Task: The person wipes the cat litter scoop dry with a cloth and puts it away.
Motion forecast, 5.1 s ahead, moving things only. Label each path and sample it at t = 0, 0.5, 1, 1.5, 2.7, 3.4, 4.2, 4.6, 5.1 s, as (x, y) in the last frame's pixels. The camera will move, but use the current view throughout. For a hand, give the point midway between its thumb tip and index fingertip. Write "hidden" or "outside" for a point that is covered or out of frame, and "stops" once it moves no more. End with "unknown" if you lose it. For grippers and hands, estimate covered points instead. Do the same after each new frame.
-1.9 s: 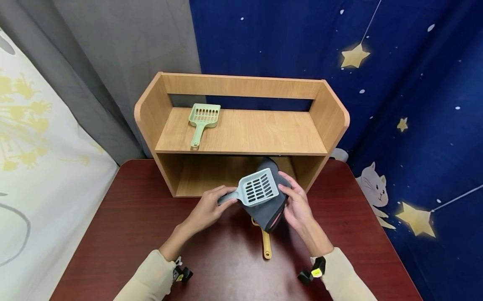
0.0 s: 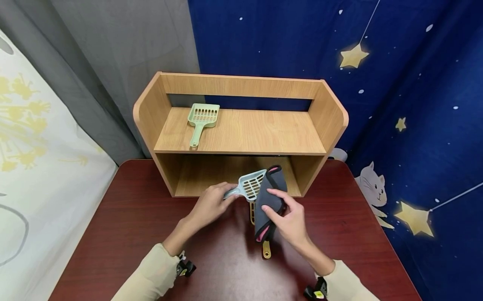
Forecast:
light blue-gray litter scoop: (248, 186) (249, 186) (247, 186) (247, 186) (230, 173) (222, 169) stops
dark gray folded cloth with pink lining: (268, 202) (274, 200) (261, 207) (272, 200) (295, 199) (296, 201) (294, 200) (294, 200) (301, 200)
left hand: (233, 191) (232, 190) (234, 193) (231, 193) (215, 184) (212, 179) (218, 179) (222, 179) (234, 188)
right hand: (261, 200) (269, 196) (254, 204) (268, 196) (299, 191) (299, 192) (296, 193) (296, 193) (303, 192)

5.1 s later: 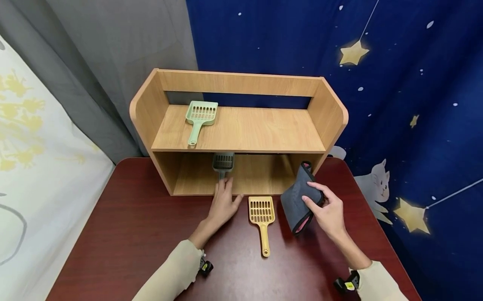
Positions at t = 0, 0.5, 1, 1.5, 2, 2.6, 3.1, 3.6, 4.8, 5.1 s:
dark gray folded cloth with pink lining: (300, 199) (304, 200) (308, 200) (308, 202) (307, 201) (308, 199) (303, 192) (281, 187) (274, 185) (259, 181)
left hand: (233, 186) (251, 206) (257, 215) (252, 216) (246, 219) (243, 216) (242, 211) (243, 208) (244, 207) (250, 207)
right hand: (302, 190) (307, 192) (310, 194) (311, 195) (310, 194) (311, 192) (303, 185) (279, 182) (272, 183) (262, 181)

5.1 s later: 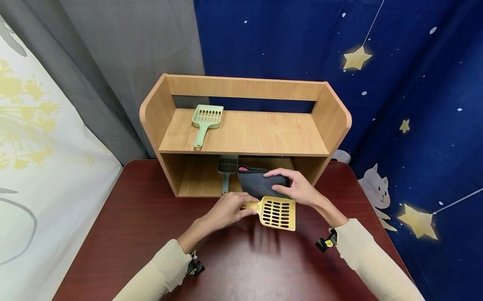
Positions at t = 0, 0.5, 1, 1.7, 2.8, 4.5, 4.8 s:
yellow litter scoop: (272, 212) (261, 207) (259, 202) (252, 202) (253, 198) (269, 191) (261, 192)
dark gray folded cloth with pink lining: (263, 183) (289, 189) (294, 193) (269, 197) (271, 196) hidden (285, 202)
left hand: (254, 208) (243, 206) (240, 201) (247, 201) (247, 199) (248, 195) (242, 196)
right hand: (265, 183) (287, 182) (290, 180) (256, 191) (260, 188) unknown

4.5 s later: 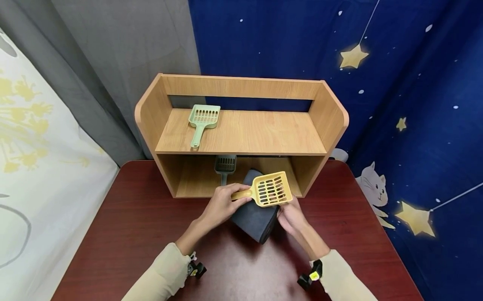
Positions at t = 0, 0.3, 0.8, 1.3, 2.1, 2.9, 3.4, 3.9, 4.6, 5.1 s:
yellow litter scoop: (266, 191) (258, 192) (263, 192) (258, 192) (249, 190) (254, 184) (253, 187) (254, 183) (258, 187) (252, 179)
dark gray folded cloth with pink lining: hidden (283, 202) (267, 214) (278, 205) (293, 196) (265, 209) (284, 200) (265, 207) (288, 203) (310, 206)
left hand: (246, 195) (239, 196) (244, 198) (239, 197) (231, 194) (243, 193) (237, 192) (242, 191) (241, 192) (237, 187)

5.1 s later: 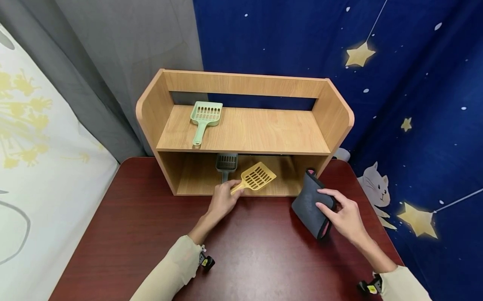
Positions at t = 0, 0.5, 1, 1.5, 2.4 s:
yellow litter scoop: (254, 178) (255, 175) (255, 171) (253, 168) (252, 167)
dark gray folded cloth with pink lining: (312, 206) (321, 207) (305, 210) (294, 212) (297, 208)
left hand: (238, 186) (241, 184) (243, 181) (244, 180) (251, 182)
right hand: (315, 199) (322, 206) (298, 214) (283, 225) (282, 220)

